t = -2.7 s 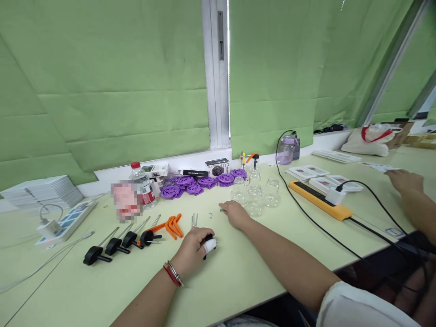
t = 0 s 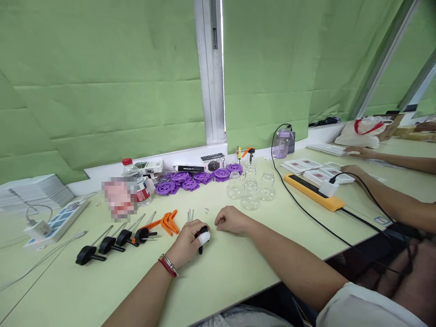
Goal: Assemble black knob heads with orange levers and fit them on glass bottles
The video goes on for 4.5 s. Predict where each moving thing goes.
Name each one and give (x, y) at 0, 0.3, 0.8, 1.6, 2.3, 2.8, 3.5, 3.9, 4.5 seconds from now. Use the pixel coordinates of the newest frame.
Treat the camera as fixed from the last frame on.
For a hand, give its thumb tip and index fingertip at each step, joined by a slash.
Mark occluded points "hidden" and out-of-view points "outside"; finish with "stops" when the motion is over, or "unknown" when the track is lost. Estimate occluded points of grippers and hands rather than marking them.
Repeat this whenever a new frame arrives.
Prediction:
black plastic head piece: (202, 231) (202, 231) (202, 232) (203, 232) (202, 231) (201, 232) (207, 240) hidden hidden
group of black plastic head pieces: (200, 250) (200, 250) (200, 250) (200, 250) (200, 250) (200, 250) (200, 250) (183, 250) (216, 233)
small metal spring: (217, 226) (217, 226) (205, 224) (214, 219) (205, 223) hidden hidden hidden hidden
left hand: (210, 233)/(212, 235) (211, 233)/(212, 235) (211, 233)/(212, 236) (210, 234)/(212, 236) (211, 234)/(211, 237) (209, 233)/(209, 236) (179, 214)/(180, 211) (171, 213)/(173, 209) (172, 214)/(174, 210)
right hand: (219, 229)/(216, 226) (218, 229)/(216, 230) (208, 225)/(204, 228) (217, 221)/(213, 220) (207, 224)/(204, 224) (206, 233)/(203, 232) (206, 230)/(209, 233) (182, 260)/(178, 237) (211, 238)/(208, 219)

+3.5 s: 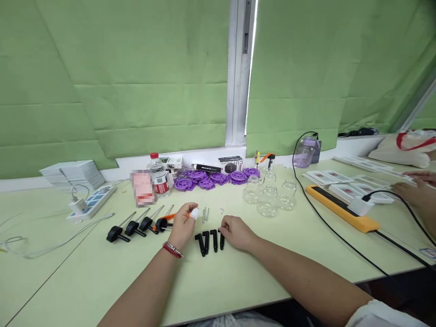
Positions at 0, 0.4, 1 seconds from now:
group of black plastic head pieces: (207, 242) (201, 243) (233, 233)
right hand: (221, 228)/(224, 232) (199, 253)/(195, 231) (227, 237)/(223, 219)

